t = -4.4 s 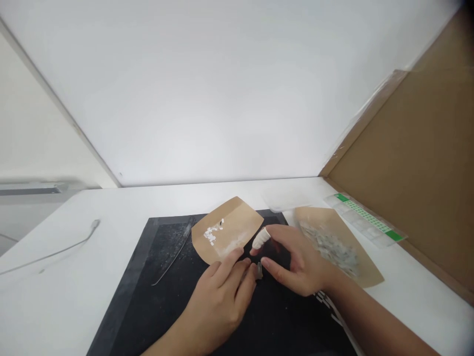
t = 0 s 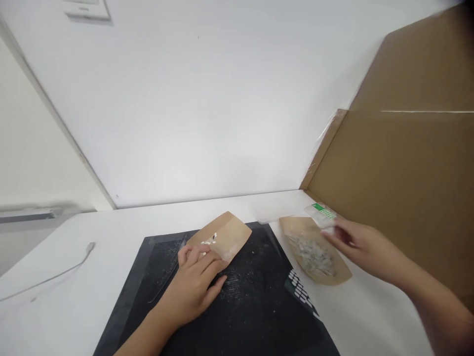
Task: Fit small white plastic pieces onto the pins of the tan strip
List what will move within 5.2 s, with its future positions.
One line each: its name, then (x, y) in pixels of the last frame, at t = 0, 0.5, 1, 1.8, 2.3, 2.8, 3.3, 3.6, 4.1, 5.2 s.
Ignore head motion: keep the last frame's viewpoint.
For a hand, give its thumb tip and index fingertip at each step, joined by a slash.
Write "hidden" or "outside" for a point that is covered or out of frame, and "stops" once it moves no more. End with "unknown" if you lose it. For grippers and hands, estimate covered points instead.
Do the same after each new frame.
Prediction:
small translucent plastic nail tip: hidden hidden hidden hidden hidden (293, 229) (243, 267) (242, 273) (229, 264) (235, 272)
left hand: (223, 274)/(229, 266) (216, 266)/(219, 264) (220, 280)/(228, 283) (222, 291)/(228, 287) (219, 287)/(225, 284) (219, 286)/(226, 283) (236, 278)/(239, 269) (239, 279)/(240, 277) (226, 268)/(233, 257) (232, 277)/(237, 274)
right hand: (315, 236)/(331, 243) (297, 245)/(298, 239) (296, 234)/(298, 236) (294, 229)/(299, 233) (295, 227)/(302, 235) (291, 223)/(299, 235) (246, 258)/(255, 272) (240, 270)/(248, 281) (247, 259)/(248, 281) (237, 281)/(243, 280)

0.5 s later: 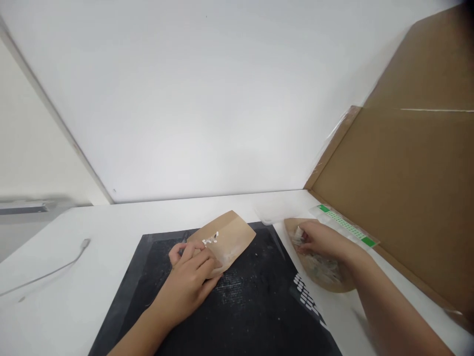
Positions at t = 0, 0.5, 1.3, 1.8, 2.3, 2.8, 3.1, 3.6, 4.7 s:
small translucent plastic nail tip: hidden hidden hidden hidden (300, 233) (248, 273) (247, 279) (234, 270) (241, 279)
left hand: (218, 269)/(221, 267) (223, 285)/(231, 289) (225, 298)/(232, 294) (222, 293)/(228, 290) (222, 292)/(229, 290) (240, 285)/(245, 276) (244, 286)/(246, 284) (230, 274)/(238, 262) (237, 284)/(242, 281)
right hand: (303, 248)/(303, 242) (302, 238)/(304, 239) (301, 232)/(306, 237) (302, 231)/(308, 239) (298, 226)/(306, 239) (253, 264)/(262, 279) (246, 276)/(253, 288) (253, 266)/(254, 288) (242, 289)/(248, 288)

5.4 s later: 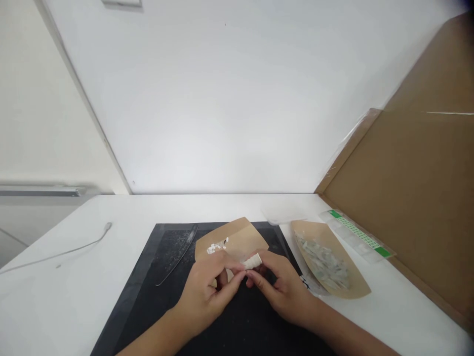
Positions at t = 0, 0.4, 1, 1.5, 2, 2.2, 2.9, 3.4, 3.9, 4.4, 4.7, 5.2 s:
black nail file: (177, 261) (177, 261) (177, 261) (177, 261) (189, 236) (189, 237) (189, 236) (189, 238) (189, 238) (194, 221) (223, 241) (230, 256)
small translucent plastic nail tip: (245, 271) (245, 272) (245, 274) (244, 275) (260, 254) (260, 254) (260, 249) (260, 252) (259, 250) (250, 237) (239, 245) (237, 248)
left hand: (241, 273)/(245, 271) (240, 272)/(242, 274) (240, 279)/(246, 281) (240, 280)/(247, 278) (192, 231)/(193, 225) (188, 230)/(184, 231) (187, 235)/(182, 242) (187, 241)/(185, 249) (191, 247)/(187, 235) (189, 228)/(188, 230) (212, 248)/(217, 242) (230, 262)/(239, 264)
right hand: (247, 272)/(248, 279) (247, 277)/(248, 277) (246, 274)/(249, 278) (250, 275)/(255, 276) (264, 256)/(267, 262) (264, 255)/(267, 261) (264, 248)/(267, 256) (263, 252)/(265, 260) (263, 250)/(267, 260) (255, 237)/(264, 247) (243, 246)/(247, 253) (243, 249)/(250, 261)

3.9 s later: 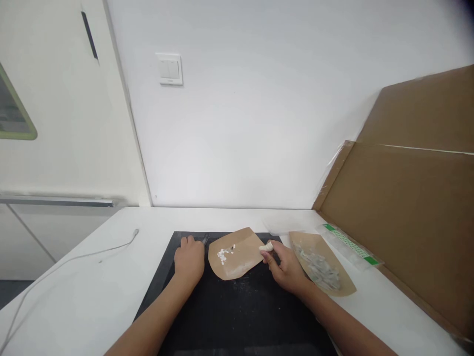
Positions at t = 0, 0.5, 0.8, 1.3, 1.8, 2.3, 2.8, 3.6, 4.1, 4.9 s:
black nail file: (201, 243) (207, 227) (231, 241) (237, 251) (236, 255) (237, 254) (236, 255) (235, 252) stops
small translucent plastic nail tip: (261, 251) (253, 239) (244, 243) (243, 247) (240, 249) stops
left hand: (203, 252)/(200, 242) (203, 233)/(202, 235) (224, 246)/(227, 243) (238, 255)/(244, 259) (240, 258)/(247, 254) (241, 255)/(246, 255) (239, 255)/(243, 258) (236, 254)/(241, 256) (236, 253)/(240, 263) (234, 251)/(236, 267)
right hand: (263, 250)/(267, 260) (257, 239)/(264, 247) (248, 243)/(251, 249) (248, 248)/(253, 257) (245, 249)/(253, 260) (245, 252)/(250, 261) (244, 251)/(248, 258) (242, 249)/(248, 260) stops

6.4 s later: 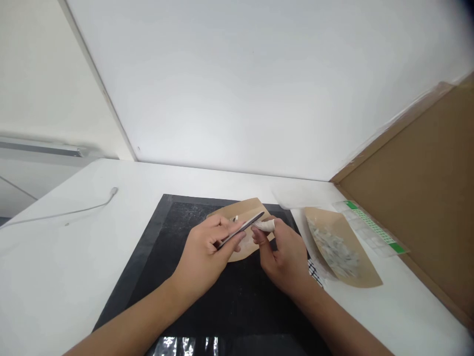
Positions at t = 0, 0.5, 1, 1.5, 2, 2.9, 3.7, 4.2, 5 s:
black nail file: (240, 229) (243, 230) (244, 225) (244, 227) (244, 228) (243, 228) (246, 231) (248, 223) (239, 227)
small translucent plastic nail tip: (252, 226) (253, 223) (250, 223) (251, 222) (248, 224) (247, 230) (254, 229) (251, 225) (310, 197)
left hand: (243, 233)/(251, 228) (242, 236)/(253, 238) (239, 236)/(250, 236) (239, 235)/(251, 239) (241, 236)/(245, 254) (242, 234)/(249, 247) (243, 238)/(257, 226) (239, 240)/(256, 226) (235, 233)/(247, 223)
right hand: (256, 229)/(258, 234) (258, 225)/(261, 234) (255, 227)/(255, 240) (255, 224)/(258, 238) (256, 223)/(259, 237) (253, 228)/(258, 242) (259, 228)/(262, 237) (262, 224)/(261, 239) (313, 198)/(318, 204)

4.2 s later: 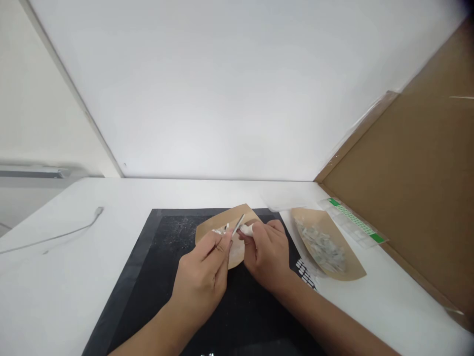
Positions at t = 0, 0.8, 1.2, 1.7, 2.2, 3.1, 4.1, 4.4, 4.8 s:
black nail file: (234, 230) (226, 235) (228, 236) (227, 236) (228, 236) (228, 239) (235, 244) (233, 243) (229, 239)
small translucent plastic nail tip: (238, 231) (293, 198) hidden hidden hidden hidden hidden hidden hidden
small translucent plastic nail tip: hidden hidden hidden hidden hidden hidden (248, 237) (245, 236) (239, 233)
left hand: (227, 248)/(241, 232) (222, 241)/(234, 230) (223, 242)/(233, 231) (223, 242)/(232, 231) (226, 242)/(234, 231) (224, 245)/(233, 232) (240, 249)/(243, 238) (238, 248)/(243, 234) (234, 244)/(239, 233)
right hand: (248, 230)/(249, 244) (295, 199)/(300, 205) (310, 210)/(314, 215) (311, 207)/(322, 221) (310, 215)/(313, 220) (308, 210)/(309, 214) (255, 236)/(254, 240) (254, 236)/(248, 237) (245, 234)/(247, 242)

